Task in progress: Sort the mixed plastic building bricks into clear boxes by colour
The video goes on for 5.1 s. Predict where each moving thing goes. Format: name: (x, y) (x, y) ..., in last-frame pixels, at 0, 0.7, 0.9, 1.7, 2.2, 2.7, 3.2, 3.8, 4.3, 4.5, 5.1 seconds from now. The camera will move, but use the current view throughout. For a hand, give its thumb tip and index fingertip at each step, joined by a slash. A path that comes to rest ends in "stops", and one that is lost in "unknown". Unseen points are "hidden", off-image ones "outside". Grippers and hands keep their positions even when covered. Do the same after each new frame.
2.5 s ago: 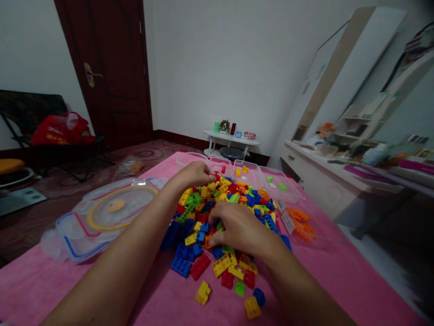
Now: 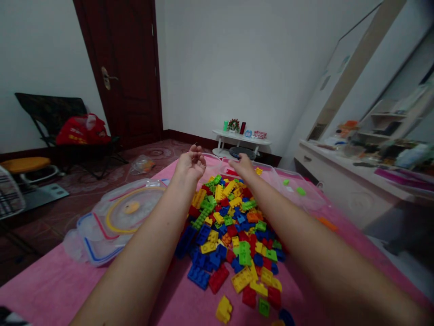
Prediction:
pile of mixed bricks: (234, 231) (234, 233) (236, 234) (246, 230) (242, 233) (249, 236) (245, 234) (243, 235) (245, 234) stops
left hand: (201, 156)/(195, 145) (197, 150)/(192, 136) (198, 150)/(193, 137) (198, 149)/(193, 135) (213, 161)/(213, 154) (241, 198)/(247, 185) (236, 180)/(239, 177) (227, 204)/(234, 198) (243, 187)/(238, 191) (248, 179)/(240, 192) (251, 180)/(248, 188)
right hand: (223, 164)/(224, 160) (192, 200)/(199, 198) (217, 196)/(222, 197) (185, 238)/(190, 221) (239, 212)/(239, 210) (273, 201)/(270, 194) (254, 203)/(252, 200) (258, 208)/(246, 195) (261, 210)/(264, 200) (264, 208)/(265, 204) (253, 202)/(252, 198)

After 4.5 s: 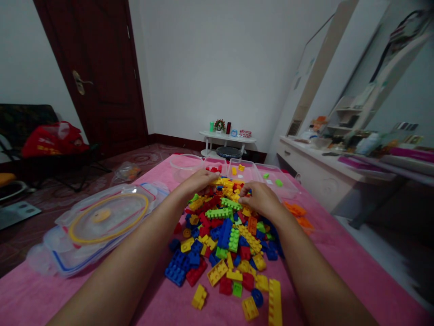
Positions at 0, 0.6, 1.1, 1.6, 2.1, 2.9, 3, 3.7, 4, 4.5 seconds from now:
yellow brick: hidden (227, 190) (235, 175) (236, 172) (235, 169) hidden hidden hidden hidden hidden
bunch of yellow bricks: hidden hidden hidden hidden (224, 183) (229, 178) (229, 179) (241, 171) stops
left hand: (223, 174)/(217, 187) (226, 175)/(224, 183) (219, 167)/(220, 177) (212, 177)/(211, 181) (199, 207)/(199, 197) (227, 178)/(225, 174) (227, 177)/(225, 174) (223, 173)/(221, 173) (223, 176)/(222, 176) (223, 180)/(224, 181)
right hand: (241, 200)/(242, 196) (226, 195)/(227, 191) (234, 181)/(238, 185) (237, 167)/(240, 163) (227, 189)/(228, 184) (231, 180)/(230, 178) (230, 179)/(230, 178) (244, 163)/(248, 161) (250, 190)/(255, 186) (263, 210)/(257, 200)

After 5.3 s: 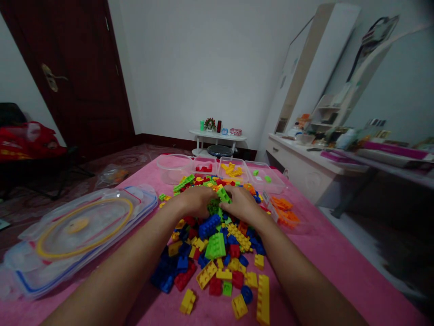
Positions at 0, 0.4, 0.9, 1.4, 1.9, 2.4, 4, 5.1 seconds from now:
pile of mixed bricks: (214, 231) (214, 231) (214, 231) (214, 231) (214, 231) (214, 231) (214, 231) (207, 222)
bunch of green bricks: (220, 199) (226, 181) (227, 182) (245, 179) (260, 177) stops
green brick: hidden hidden hidden (213, 175) (212, 175) (226, 189) (256, 174) hidden
left hand: (205, 213)/(219, 206) (219, 185)/(219, 175) (227, 184)/(223, 175) (223, 180)/(221, 171) (220, 177)/(215, 171) (223, 185)/(222, 184) (214, 184)/(217, 184) (202, 176)/(205, 175)
right hand: (223, 203)/(224, 200) (229, 186)/(230, 182) (224, 185)/(223, 180) unknown

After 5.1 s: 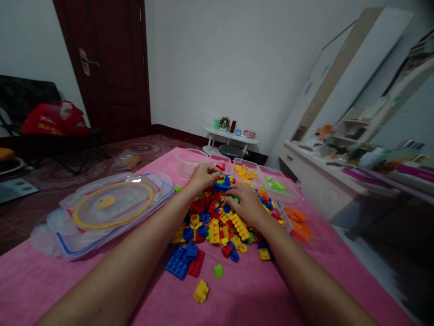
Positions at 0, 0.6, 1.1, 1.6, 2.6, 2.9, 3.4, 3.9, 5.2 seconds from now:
pile of mixed bricks: (226, 220) (235, 220) stops
bunch of blue bricks: hidden (223, 189) (229, 188) (229, 190) (224, 170) (196, 141) (195, 154) (194, 168) (194, 168)
small bunch of green bricks: hidden hidden hidden hidden hidden hidden hidden (233, 205) (235, 187)
left hand: (220, 174)/(222, 174) (225, 199)/(225, 189) (227, 188)/(229, 184) (227, 195)/(231, 187) (224, 163)/(225, 165) (203, 147)/(201, 145) (207, 167)/(198, 173) (203, 182)/(200, 181) (228, 198)/(226, 186)
right hand: (228, 199)/(224, 197) (271, 205)/(269, 203) (272, 227)/(270, 218) (259, 201)/(256, 196) (254, 180)/(253, 173) (258, 178)/(256, 173) (259, 179)/(255, 176) (250, 184)/(244, 182) (243, 199)/(235, 187)

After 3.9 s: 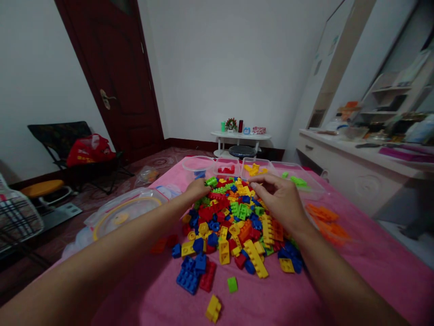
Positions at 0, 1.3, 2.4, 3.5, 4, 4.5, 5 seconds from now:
small bunch of green bricks: (239, 210) (240, 190) (249, 183) (289, 180) stops
yellow brick: hidden hidden hidden hidden (243, 189) (251, 183) (277, 173)
left hand: (211, 188)/(209, 187) (236, 202)/(234, 189) (251, 176)/(247, 185) (239, 182)/(238, 187) (234, 192)/(242, 182) (231, 195)/(232, 195) (270, 243)/(286, 228)
right hand: (253, 184)/(248, 183) (253, 201)/(243, 189) (251, 193)/(250, 184) (293, 169)/(294, 162) (242, 194)/(245, 185) (249, 190)/(253, 195) (274, 180)/(278, 185)

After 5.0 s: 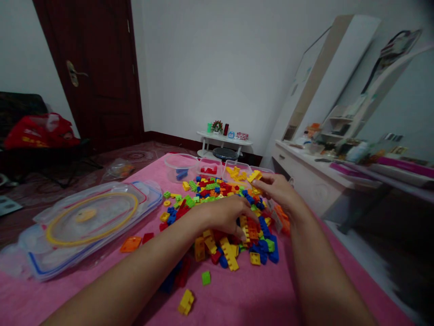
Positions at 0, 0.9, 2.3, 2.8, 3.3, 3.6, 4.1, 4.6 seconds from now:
yellow brick: (254, 177) (253, 174) (235, 174) hidden hidden hidden hidden hidden
long yellow brick: (244, 227) (249, 214) (234, 176) hidden hidden hidden hidden hidden
left hand: (243, 237)/(257, 225) (241, 212)/(247, 209) (190, 151)/(193, 146) (175, 145)/(176, 137) (178, 145)/(179, 138) (177, 144)/(178, 136) (174, 143)/(175, 135) (198, 172)/(200, 172)
right hand: (251, 183)/(254, 187) (250, 179)/(249, 181) (236, 168)/(240, 166) (172, 195)/(169, 185) unknown

